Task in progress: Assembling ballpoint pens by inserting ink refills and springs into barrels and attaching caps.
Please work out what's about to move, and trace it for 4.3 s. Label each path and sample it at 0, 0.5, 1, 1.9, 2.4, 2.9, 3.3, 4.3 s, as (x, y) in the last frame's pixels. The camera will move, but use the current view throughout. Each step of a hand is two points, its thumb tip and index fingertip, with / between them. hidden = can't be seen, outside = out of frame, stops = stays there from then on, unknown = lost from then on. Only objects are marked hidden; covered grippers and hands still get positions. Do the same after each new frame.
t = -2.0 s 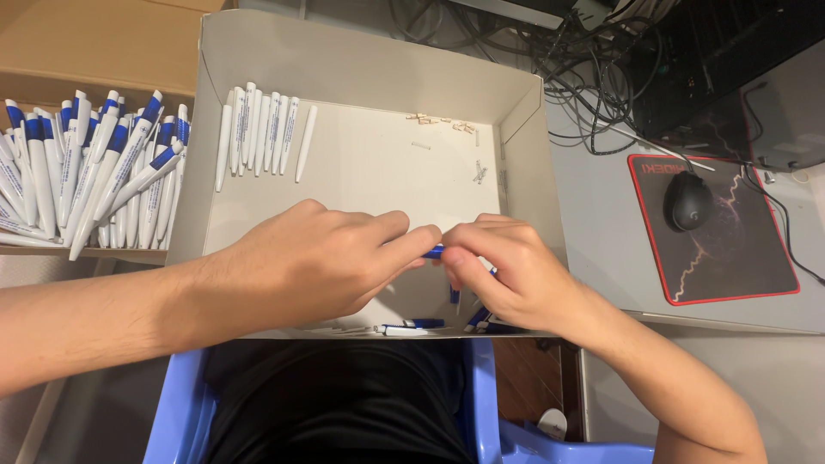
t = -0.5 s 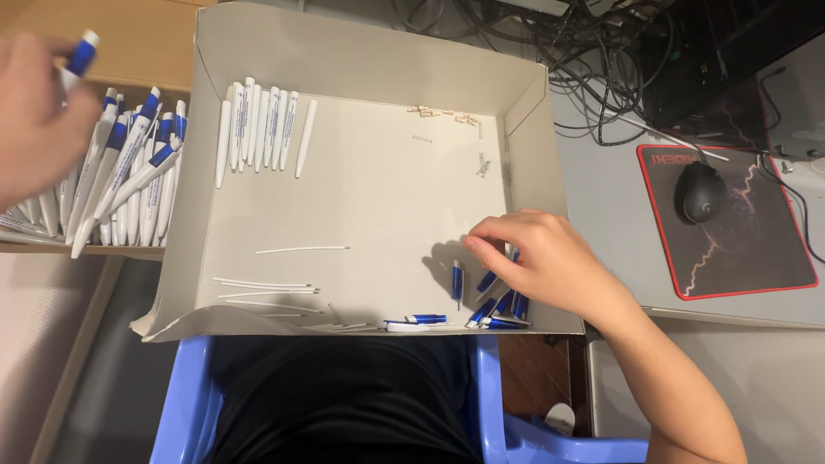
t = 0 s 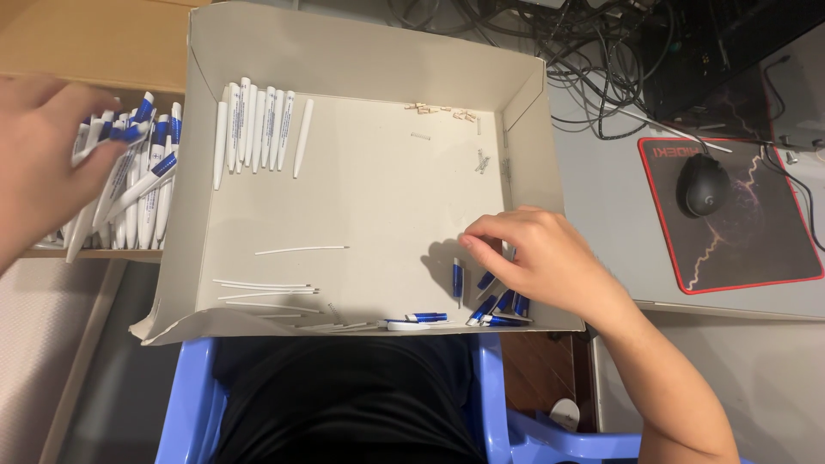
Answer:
white pen with blue cap: (113, 134) (79, 164) stops
thin white ink refill: (302, 249) (302, 249) (302, 252) hidden hidden hidden (330, 184) (361, 210)
small metal spring: (420, 135) (420, 135) (420, 135) (420, 135) (420, 135) (428, 148) (436, 162) (421, 206)
left hand: (121, 141)/(114, 105) (284, 240)/(284, 233) (285, 242)/(276, 249) unknown
right hand: (470, 242)/(469, 250) (484, 220)/(477, 231) (484, 168)/(476, 167) (442, 132)/(440, 123) (441, 135)/(445, 135) (440, 144)/(445, 146) (450, 177)/(447, 168) (437, 208)/(431, 208)

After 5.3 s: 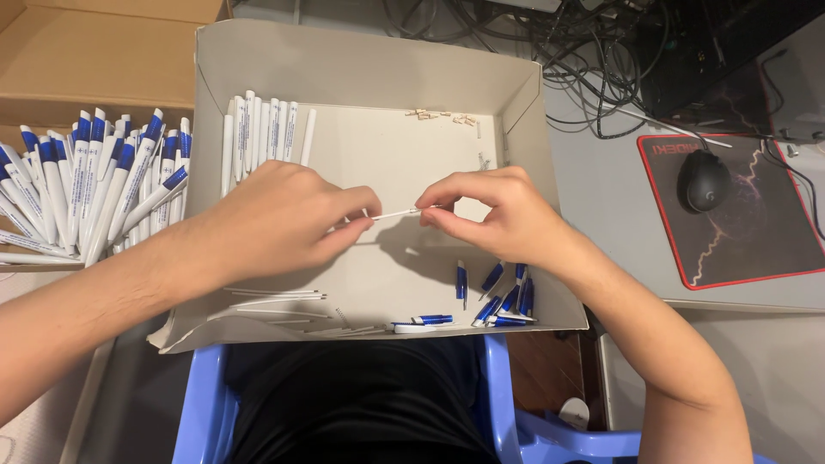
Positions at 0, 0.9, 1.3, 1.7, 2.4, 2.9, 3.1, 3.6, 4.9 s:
thin white ink refill: (383, 217) (430, 208) (428, 210) (427, 207) (427, 206) (432, 203) (445, 176) (424, 224) hidden
small metal spring: (414, 210) (435, 201) (435, 201) (432, 199) (432, 197) (433, 191) (441, 162) (404, 227) hidden
white pen barrel: (307, 140) (307, 140) (307, 140) (307, 140) (306, 148) (334, 126) (327, 157) (336, 256) (274, 237)
left hand: (362, 220)/(366, 220) (321, 244)/(313, 242) (377, 257)/(372, 270) (294, 168)/(286, 178) (315, 145)/(285, 143) (335, 130)/(321, 125) (326, 174)/(308, 165) (333, 263)/(343, 252) (286, 262)/(279, 237)
right hand: (425, 214)/(421, 211) (434, 209)/(425, 212) (434, 208)/(422, 209) (427, 209)/(426, 213) (424, 212)/(425, 216) (425, 205)/(430, 215) (441, 183)/(449, 204) (436, 220)/(433, 222) (457, 128)/(451, 124)

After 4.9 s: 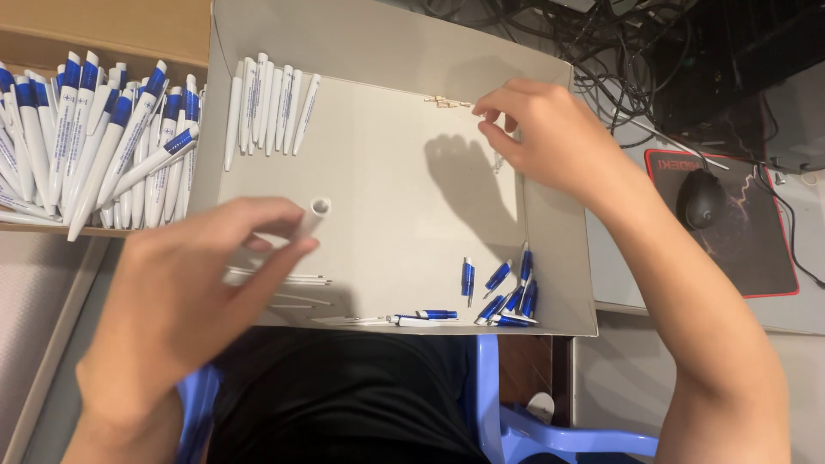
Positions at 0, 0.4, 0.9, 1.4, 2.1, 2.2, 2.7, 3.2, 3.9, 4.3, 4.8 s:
white pen barrel: (304, 228) (320, 234) (328, 237) (322, 245) (318, 247) stops
small tan click piece: hidden hidden hidden (415, 149) (355, 220) (358, 218) (348, 229) (354, 221) (360, 224) stops
blue pen cap with white clip: (468, 277) (468, 277) (468, 277) (468, 277) (468, 277) (468, 277) (468, 277) (468, 277) (469, 269) (404, 214) (397, 218)
left hand: (307, 253)/(302, 226) (312, 261)/(315, 239) (316, 261)/(319, 248) (315, 262)/(318, 247) (314, 262)/(320, 237) (314, 262)/(320, 235) (315, 263)/(324, 235) (312, 265)/(319, 231) (308, 259)/(314, 245) (312, 259)/(320, 248) (313, 257)/(320, 253)
right hand: (488, 126)/(480, 121) (471, 103)/(462, 101) (474, 100)/(475, 109) (427, 148)/(417, 148) (365, 227)/(355, 222) (369, 219)/(363, 218) (358, 235)/(344, 227) (364, 240)/(338, 192) (459, 255)/(481, 259) (426, 219)/(419, 211) (420, 220)/(412, 212)

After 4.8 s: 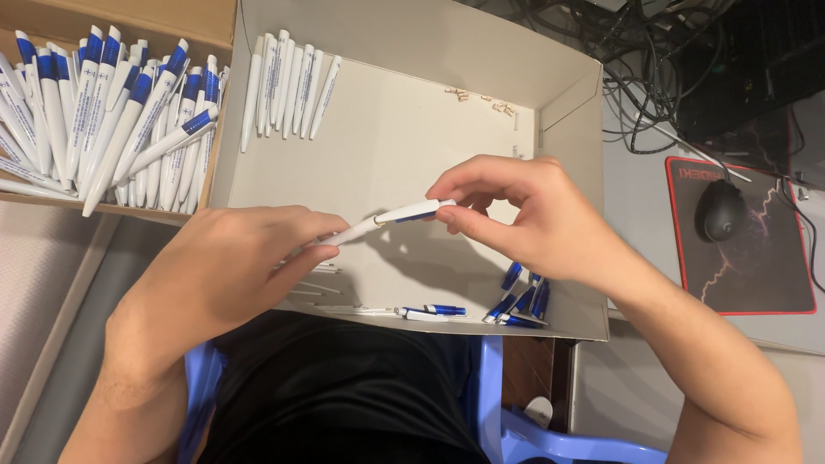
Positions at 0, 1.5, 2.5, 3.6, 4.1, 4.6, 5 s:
white pen barrel: (333, 240) (394, 238) (403, 242) stops
blue pen cap with white clip: (415, 211) (463, 246) (467, 249) (463, 255) stops
left hand: (327, 247)/(333, 243) (376, 241)/(396, 230) (389, 238)/(396, 242) (390, 248)/(398, 245) stops
right hand: (439, 214)/(431, 206) (475, 253)/(479, 247) (471, 258)/(471, 246) (459, 270)/(464, 241) (482, 248)/(468, 269) (474, 251)/(467, 268) (469, 260)/(467, 252)

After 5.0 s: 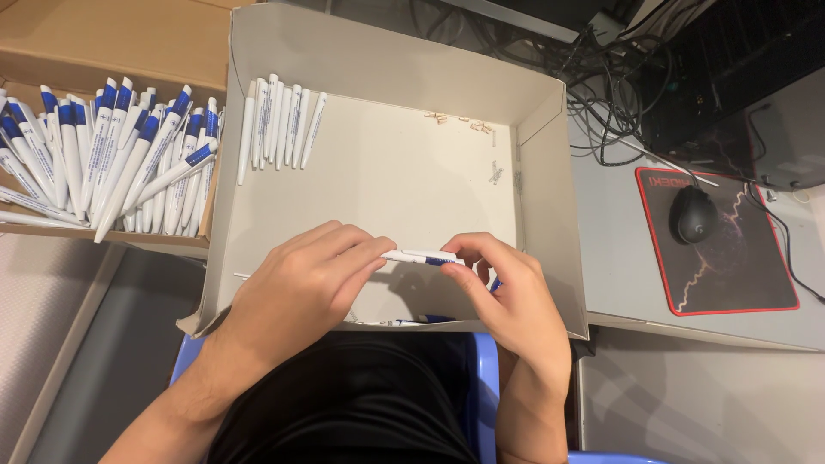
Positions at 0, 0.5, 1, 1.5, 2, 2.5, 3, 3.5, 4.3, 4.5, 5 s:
white pen barrel: (384, 255) (384, 256) (383, 256) (389, 257) (400, 255) (394, 256) (395, 261) (400, 271) (101, 100) (66, 91) (105, 133)
blue pen cap with white clip: (437, 259) (443, 261) (437, 259) (444, 263) (443, 265) (447, 266) (441, 268) (438, 275) (87, 19) (48, 25) (97, 86)
left hand: (376, 259)/(383, 255) (376, 259)/(383, 256) (375, 259)/(385, 253) (378, 264)/(387, 255) (379, 263)/(393, 254) (379, 264)/(390, 256) (382, 268)/(392, 264) (382, 278)/(398, 271) (75, 106)/(69, 97) (55, 99)/(43, 100) (80, 129)/(51, 125)
right hand: (447, 266)/(445, 259) (446, 270)/(444, 260) (440, 274)/(438, 248) (437, 281)/(437, 258) (441, 281)/(441, 261) (438, 285)/(438, 255) (443, 280)/(437, 272) (450, 276)/(445, 289) (476, 298)/(472, 301) (495, 293)/(487, 299) (494, 284)/(485, 287)

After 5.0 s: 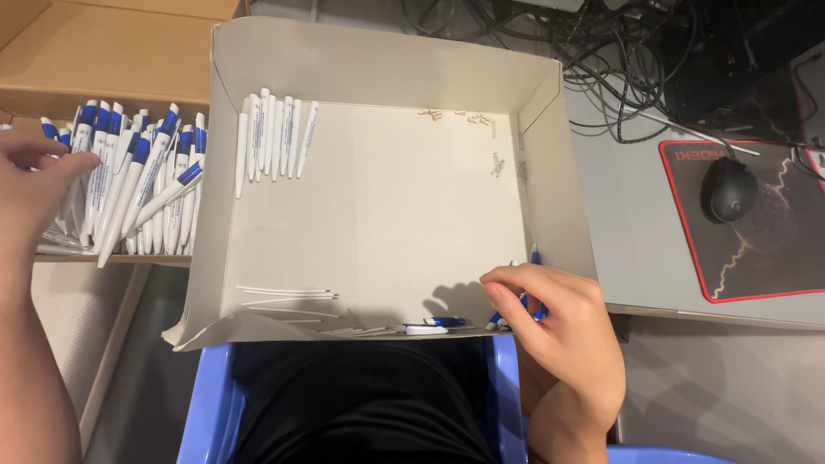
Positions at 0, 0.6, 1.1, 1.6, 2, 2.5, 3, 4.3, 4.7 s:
thin white ink refill: (284, 290) (284, 290) (284, 290) (295, 284) (396, 244) (544, 250) (542, 255) (517, 253) (519, 254)
small metal spring: (492, 129) (492, 129) (492, 129) (492, 129) (492, 129) hidden hidden (538, 208) (539, 211)
left hand: (91, 154)/(65, 153) (236, 199)/(247, 189) (287, 279)/(291, 277) (274, 264)/(286, 265) (391, 253)/(378, 253) (530, 199)/(518, 188) (475, 114)/(485, 127) (530, 190)/(523, 196) (529, 193)/(522, 196)
right hand: (496, 286)/(488, 289) (492, 286)/(488, 292) (492, 284)/(486, 294) (491, 285)/(486, 295) (506, 273)/(496, 271) (538, 258)/(524, 268) (531, 265)/(521, 273) (510, 262)/(505, 274) (512, 263)/(505, 272)

